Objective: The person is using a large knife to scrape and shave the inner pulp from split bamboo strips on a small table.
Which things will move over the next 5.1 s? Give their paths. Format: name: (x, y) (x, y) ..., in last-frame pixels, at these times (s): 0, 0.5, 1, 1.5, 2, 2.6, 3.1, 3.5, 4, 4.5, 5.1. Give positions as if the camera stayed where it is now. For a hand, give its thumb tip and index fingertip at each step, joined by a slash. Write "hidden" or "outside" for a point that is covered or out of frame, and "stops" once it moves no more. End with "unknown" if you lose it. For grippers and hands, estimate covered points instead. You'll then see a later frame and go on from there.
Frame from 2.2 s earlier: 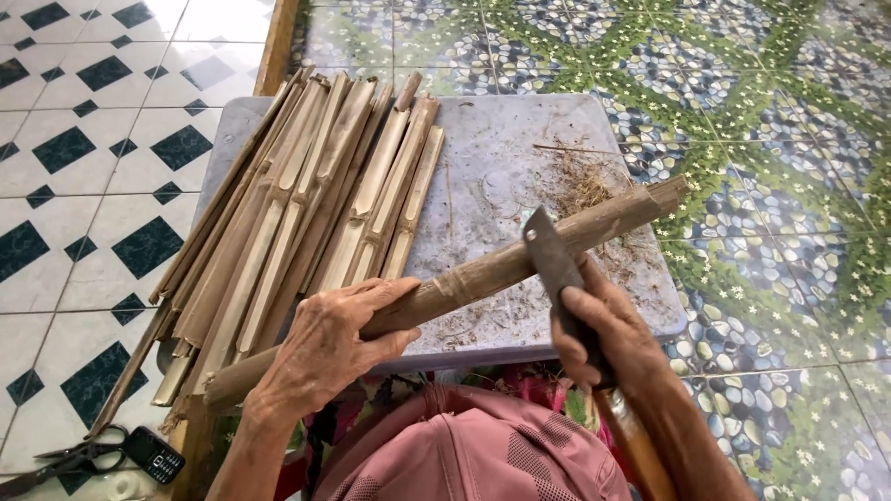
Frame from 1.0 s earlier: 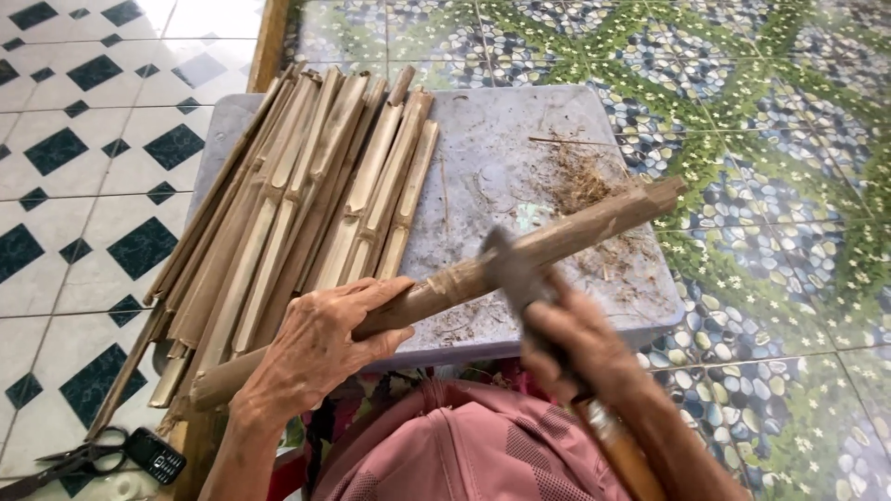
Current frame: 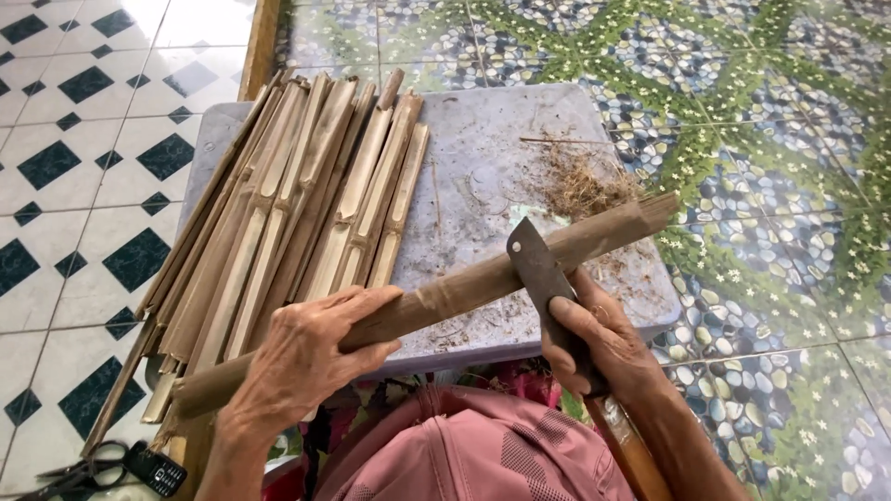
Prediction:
large knife with wooden handle: (571, 338) (658, 304) (563, 337) (539, 349) (591, 318) (627, 304) (582, 317) (515, 317) (484, 330) (467, 358) (564, 277)
long brown split bamboo strip: (434, 301) (411, 290) (437, 291) (440, 294) (425, 296) (411, 300) (421, 291) (390, 286) (389, 283) (382, 296) (355, 290)
left hand: (388, 347)/(395, 285) (374, 341)/(375, 274) (401, 328)/(403, 275) (400, 331)/(401, 283) (394, 334)/(392, 283) (376, 338)/(379, 285) (383, 332)/(377, 295) (381, 319)/(370, 288) (371, 311)/(365, 291) (396, 313)/(383, 283) (364, 311)/(355, 270)
right hand: (564, 297)/(546, 257) (652, 261)/(628, 222) (544, 305)/(529, 255) (518, 305)/(507, 315) (573, 287)/(556, 289) (619, 260)/(603, 271) (572, 283)/(561, 221) (495, 279)/(476, 235) (460, 301)/(446, 260) (434, 324)/(429, 329) (545, 239)/(531, 235)

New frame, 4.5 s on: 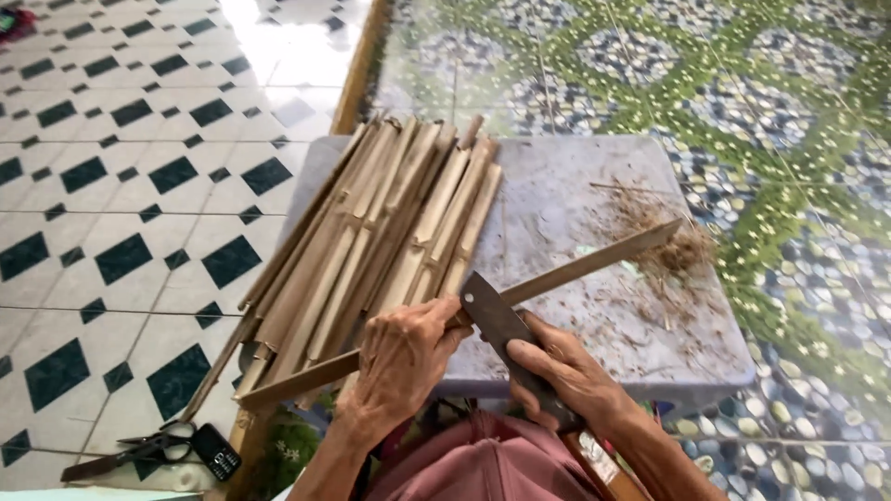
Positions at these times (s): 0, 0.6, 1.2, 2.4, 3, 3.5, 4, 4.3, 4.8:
large knife with wooden handle: (535, 383) (635, 318) (611, 330) (561, 369) (674, 310) (668, 313) (705, 299) (572, 358) (608, 347)
long brown split bamboo strip: (459, 315) (436, 307) (452, 291) (471, 301) (446, 304) (445, 311) (449, 300) (474, 301) (462, 306)
left hand: (470, 332)/(462, 303) (442, 326)/(438, 289) (410, 310)/(452, 257) (456, 333)/(453, 275) (439, 331)/(445, 277) (447, 337)/(459, 278) (445, 318)/(461, 275) (463, 322)/(472, 310) (460, 324)/(463, 290)
right hand: (507, 346)/(500, 350) (619, 280)/(604, 275) (593, 294)/(582, 260) (546, 336)/(535, 277) (659, 273)/(650, 225) (662, 275)/(664, 229) (703, 259)/(683, 212) (556, 326)/(546, 270) (593, 311)/(576, 262)

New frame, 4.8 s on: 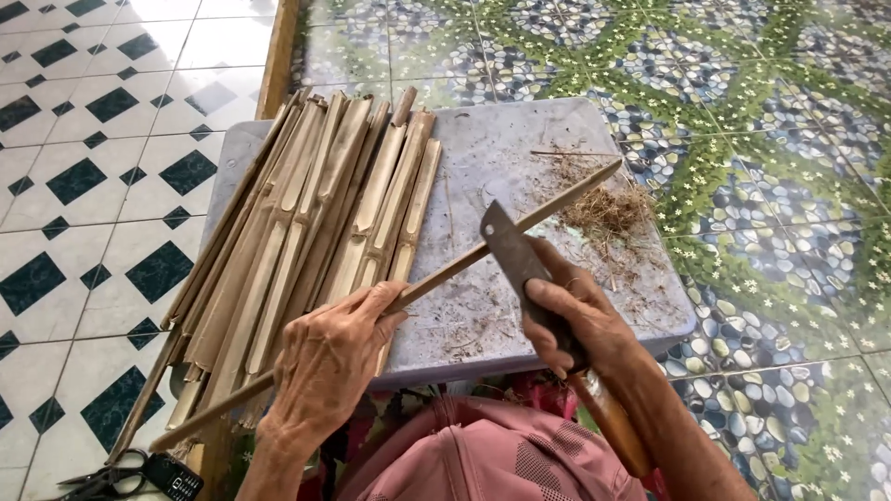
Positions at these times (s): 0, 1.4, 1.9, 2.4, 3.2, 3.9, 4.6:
large knife with wooden handle: (554, 323) (538, 325) (580, 298) (535, 335) (550, 319) (516, 355) (600, 290)
long brown split bamboo strip: (401, 299) (404, 311) (389, 319) (392, 315) (394, 321) (391, 322) (377, 326)
left hand: (401, 319)/(400, 281) (407, 333)/(410, 290) (394, 339)/(393, 290) (402, 332)/(408, 299) (399, 334)/(406, 311) (397, 332)/(408, 311) (388, 338)/(395, 316)
right hand: (534, 290)/(516, 237) (516, 296)/(507, 256) (564, 260)/(552, 222) (510, 305)/(512, 251) (526, 287)/(507, 249) (497, 315)/(480, 260) (583, 252)/(574, 211)

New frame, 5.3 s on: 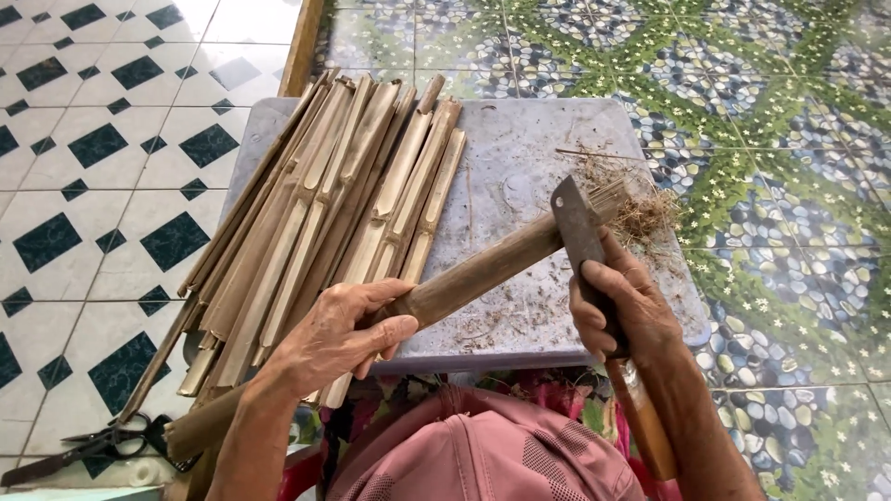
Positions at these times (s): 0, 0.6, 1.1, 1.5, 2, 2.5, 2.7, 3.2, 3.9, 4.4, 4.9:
large knife with wooden handle: (603, 303) (578, 312) (571, 317) (655, 280) (511, 363) (603, 297) (605, 294) (606, 291) (604, 289) (579, 306) (607, 290)
long brown split bamboo strip: (406, 310) (404, 294) (402, 297) (383, 296) (405, 301) stops
left hand: (416, 323)/(430, 305) (413, 320)/(427, 266) (412, 323)/(419, 265) (392, 330)/(395, 259) (415, 327)/(417, 273) (418, 314)/(422, 262) stops
right hand: (587, 269)/(579, 213) (558, 274)/(551, 236) (562, 282)/(549, 234) (645, 235)/(634, 198) (494, 325)/(478, 282) (589, 258)/(575, 224) (592, 258)/(575, 218) (594, 260)/(576, 214) (586, 256)/(565, 237) (573, 266)/(557, 239) (592, 254)/(577, 227)

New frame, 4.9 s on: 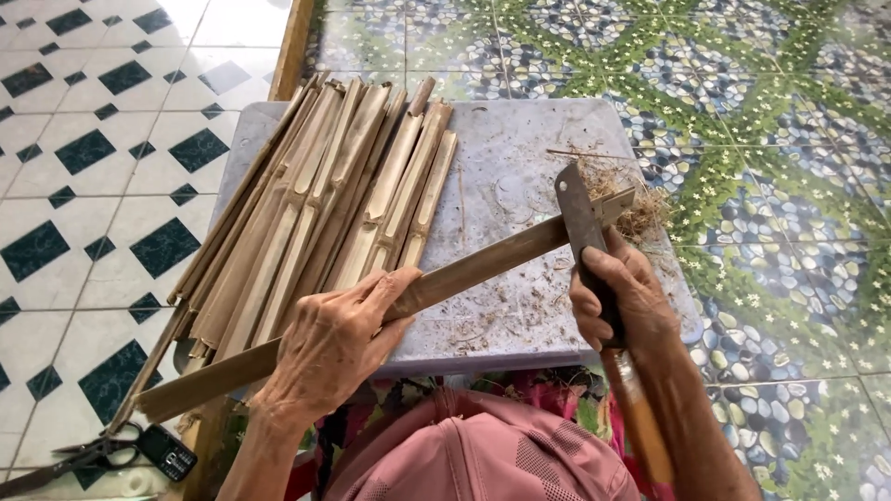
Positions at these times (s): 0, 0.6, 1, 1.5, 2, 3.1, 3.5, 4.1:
large knife with wooden handle: (599, 291) (577, 309) (612, 289) (570, 307) (633, 285) (563, 319) (544, 329) (546, 325)
long brown split bamboo strip: (400, 301) (405, 299) (391, 300) (398, 302) (381, 291) (372, 328) (368, 336) (348, 334)
left hand: (408, 322)/(415, 261) (409, 322)/(417, 266) (403, 321)/(409, 266) (404, 323)/(412, 266) (387, 320)/(392, 265) (396, 325)/(448, 260) (424, 337)/(430, 271) (423, 324)/(419, 278)
right hand: (584, 255)/(569, 228) (567, 262)/(547, 245) (596, 248)/(582, 244) (555, 270)/(548, 270) (630, 242)/(598, 199) (546, 286)/(528, 236) (537, 296)/(523, 248) (535, 295)/(525, 241)

